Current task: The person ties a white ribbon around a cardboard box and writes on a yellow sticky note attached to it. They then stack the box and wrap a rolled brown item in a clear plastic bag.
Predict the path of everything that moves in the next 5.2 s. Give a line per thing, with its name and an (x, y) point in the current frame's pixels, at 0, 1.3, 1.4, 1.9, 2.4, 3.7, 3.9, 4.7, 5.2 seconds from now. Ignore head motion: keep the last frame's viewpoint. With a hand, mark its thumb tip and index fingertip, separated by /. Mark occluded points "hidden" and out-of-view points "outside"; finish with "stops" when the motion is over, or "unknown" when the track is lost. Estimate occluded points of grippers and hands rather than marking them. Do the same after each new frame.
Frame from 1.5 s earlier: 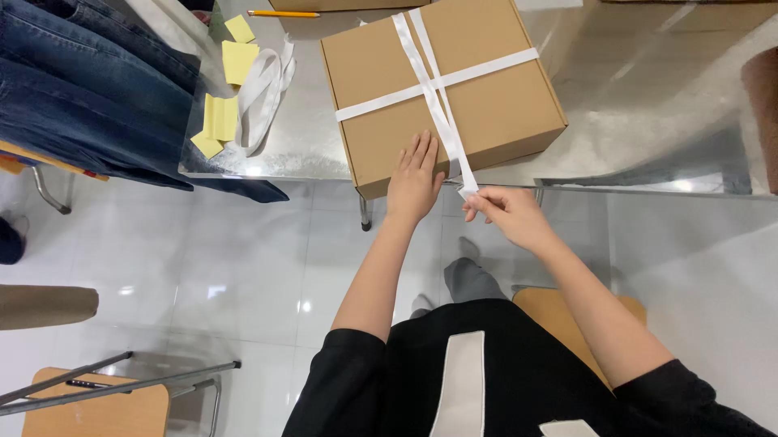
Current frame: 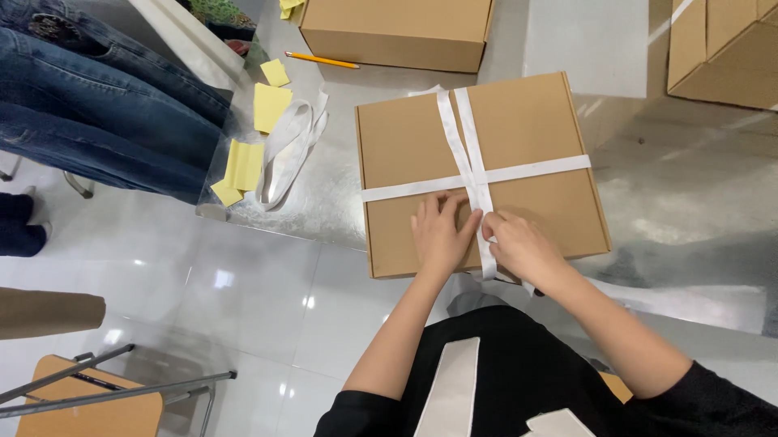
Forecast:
white ribbon: (477, 180) (464, 196) (464, 197) (463, 205) (463, 217) (475, 181) (475, 178) (474, 171) (475, 170)
left hand: (480, 212)/(465, 200) (466, 294)/(461, 278) (465, 305)/(460, 288) (469, 344)/(464, 321) (436, 327)/(439, 313) (460, 233)/(462, 218) (453, 218)/(458, 206) (470, 120)/(456, 121) (465, 130)/(447, 146)
right hand: (498, 247)/(492, 239) (507, 269)/(508, 265) (509, 281)/(500, 281) (480, 279)/(469, 271) (461, 277)/(449, 263) (471, 258)/(468, 240) (467, 234)/(463, 217) (476, 163)/(480, 143) (459, 57)/(458, 66)

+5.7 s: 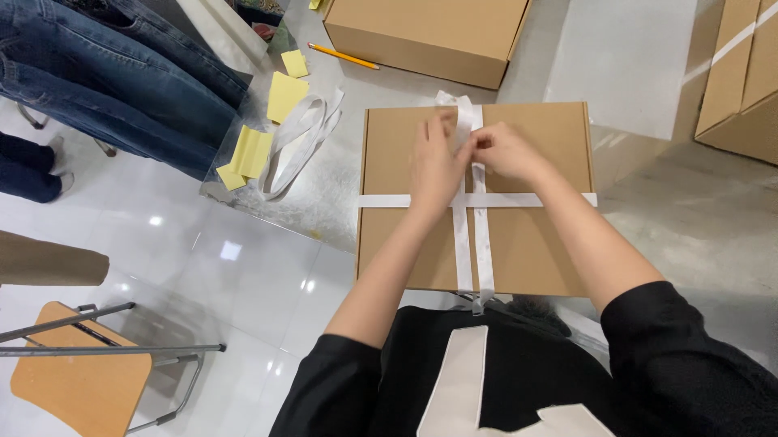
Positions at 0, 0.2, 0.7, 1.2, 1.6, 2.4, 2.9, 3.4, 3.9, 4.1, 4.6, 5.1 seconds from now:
left hand: (470, 141)/(449, 120) (490, 216)/(466, 214) (478, 216)/(474, 220) (482, 217)/(470, 211) (483, 220)/(476, 216) (484, 201)/(481, 221) (479, 212)/(477, 223) (443, 216)/(459, 210) (432, 219)/(466, 211) (442, 220)/(464, 222) (447, 220)/(465, 219) (446, 220)/(452, 209)
right hand: (466, 156)/(467, 159) (458, 158)/(462, 159) (464, 153)/(466, 156) (463, 145)/(466, 152) (466, 140)/(468, 148) (471, 125)/(482, 144) (482, 119)/(478, 130) (569, 179)/(569, 199) (611, 200)/(613, 193) (536, 220)/(540, 219) (509, 229)/(517, 225) (511, 240)/(508, 253)

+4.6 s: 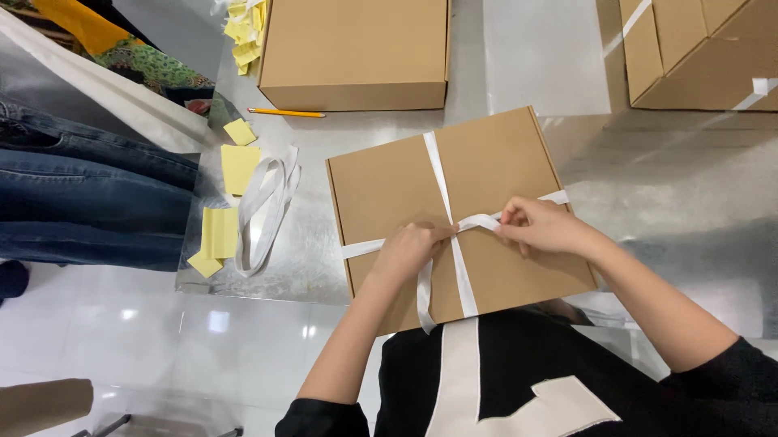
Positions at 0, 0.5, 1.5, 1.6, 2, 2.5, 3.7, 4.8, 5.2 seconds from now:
left hand: (437, 242)/(454, 236) (437, 242)/(439, 230) (440, 180)/(440, 202) (440, 183)/(439, 206) (439, 216)/(445, 229) (449, 212)/(455, 222) (471, 225)/(476, 217) (457, 236)/(460, 236) (455, 231)/(463, 232)
right hand: (500, 235)/(505, 228) (504, 244)/(504, 257) (462, 193)/(471, 214) (458, 196)/(465, 220) (465, 219)/(461, 234) (465, 226)/(451, 224) (461, 233)/(443, 225) (494, 197)/(476, 194) (472, 229)/(463, 214)

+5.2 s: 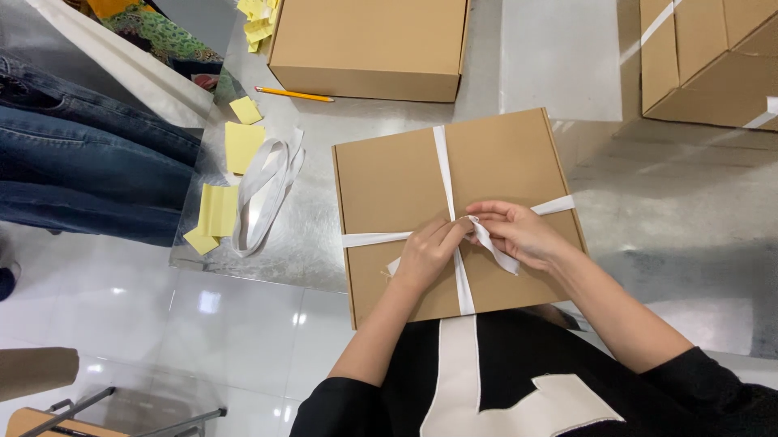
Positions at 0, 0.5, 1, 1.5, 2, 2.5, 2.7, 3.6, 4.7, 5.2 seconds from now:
left hand: (460, 226)/(468, 227) (463, 224)/(468, 227) (434, 229)/(430, 225) (431, 263)/(429, 257) (508, 249)/(509, 244) (424, 240)/(428, 228) (425, 259)/(432, 250) (471, 228)/(470, 215) (460, 208)/(451, 209) (468, 200)/(458, 183)
right hand: (476, 225)/(468, 210) (476, 211)/(471, 206) (497, 208)/(493, 196) (502, 170)/(501, 161) (412, 213)/(406, 205) (511, 253)/(523, 236) (523, 239)/(525, 234) (506, 207)/(502, 197) (485, 232)/(479, 229) (484, 234)/(487, 226)

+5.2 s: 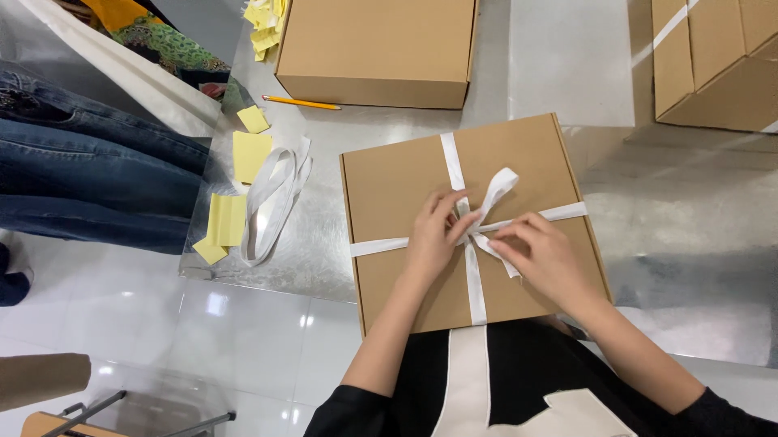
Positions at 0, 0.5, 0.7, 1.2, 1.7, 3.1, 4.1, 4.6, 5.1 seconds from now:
white ribbon: (470, 232) (464, 227) (469, 228) (468, 229) (458, 211) stops
yellow pencil: (301, 102) (301, 102) (301, 102) (301, 102) (301, 102) (304, 101) (282, 131) (328, 122) (326, 121)
left hand: (476, 213)/(466, 195) (440, 216)/(439, 199) (430, 224)/(423, 207) (432, 235)/(437, 218) (386, 231)/(390, 228) (342, 120)/(349, 107) (268, 161)/(263, 158) (234, 146)/(233, 142) (250, 145)/(245, 137)
right hand: (492, 247)/(495, 238) (465, 236)/(462, 216) (476, 227)/(483, 201) (473, 210)/(464, 198) (344, 192)/(339, 180) (319, 176)/(321, 151) (309, 117)/(307, 120) (345, 107)/(343, 119) (341, 109)/(341, 120)

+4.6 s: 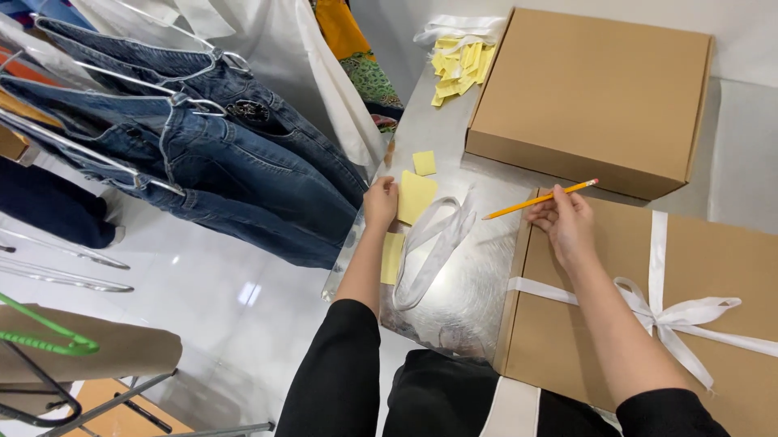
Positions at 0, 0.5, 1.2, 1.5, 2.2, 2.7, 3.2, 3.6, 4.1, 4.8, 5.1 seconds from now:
yellow pencil: (541, 199) (536, 196) (537, 195) (537, 196) (548, 198) (568, 246) outside outside outside outside outside
yellow sticky note: (416, 197) (418, 197) (411, 194) (411, 195) (410, 172) (528, 220) (711, 376) outside (770, 253) (756, 289) (752, 290)
left hand: (394, 183)/(392, 178) (408, 185)/(404, 176) (400, 181)/(397, 172) (402, 182)/(396, 180) (395, 163)/(393, 166) (494, 216)/(507, 210) (661, 354)/(676, 357) (715, 318)/(737, 312) (672, 280)/(670, 261) (707, 290)/(706, 249) (703, 291)/(703, 264)
right hand: (555, 185)/(545, 194) (547, 185)/(540, 194) (550, 187)/(541, 195) (550, 187)/(541, 196) (562, 187)/(551, 194) (569, 200)/(537, 205) (708, 333)/(689, 316) outside outside (743, 251)/(748, 245) (741, 248)/(761, 232)

